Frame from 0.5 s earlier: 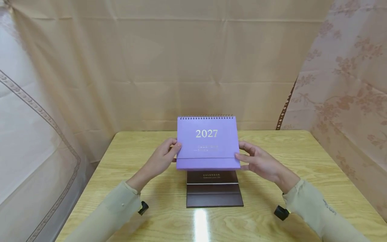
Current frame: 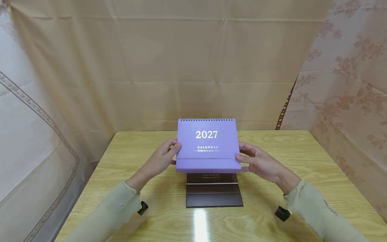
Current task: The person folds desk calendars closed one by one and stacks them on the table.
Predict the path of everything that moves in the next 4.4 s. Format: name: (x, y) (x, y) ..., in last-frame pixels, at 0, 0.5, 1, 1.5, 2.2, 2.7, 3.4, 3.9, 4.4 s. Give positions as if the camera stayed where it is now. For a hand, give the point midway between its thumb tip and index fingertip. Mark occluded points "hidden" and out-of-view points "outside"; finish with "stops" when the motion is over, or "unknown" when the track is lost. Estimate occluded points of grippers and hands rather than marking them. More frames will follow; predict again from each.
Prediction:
purple 2027 desk calendar: (208, 145) (209, 150) (209, 151) (209, 156) (210, 156) (212, 157) stops
left hand: (182, 146) (183, 150) (186, 147) (188, 146) (190, 148) (190, 147) (193, 150) stops

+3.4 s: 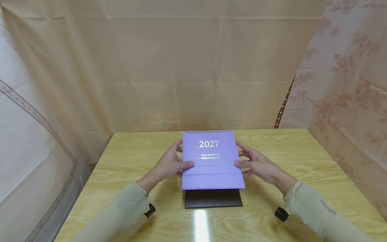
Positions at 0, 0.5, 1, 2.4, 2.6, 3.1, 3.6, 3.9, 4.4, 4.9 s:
purple 2027 desk calendar: (211, 159) (209, 160) (209, 160) (210, 174) stops
left hand: (191, 151) (188, 153) (189, 153) (191, 168) (192, 170) (191, 170) (192, 170) (193, 172) (193, 178) unknown
right hand: (235, 152) (232, 152) (232, 151) (230, 169) (231, 169) (230, 170) (230, 171) (231, 175) (228, 178) (227, 178)

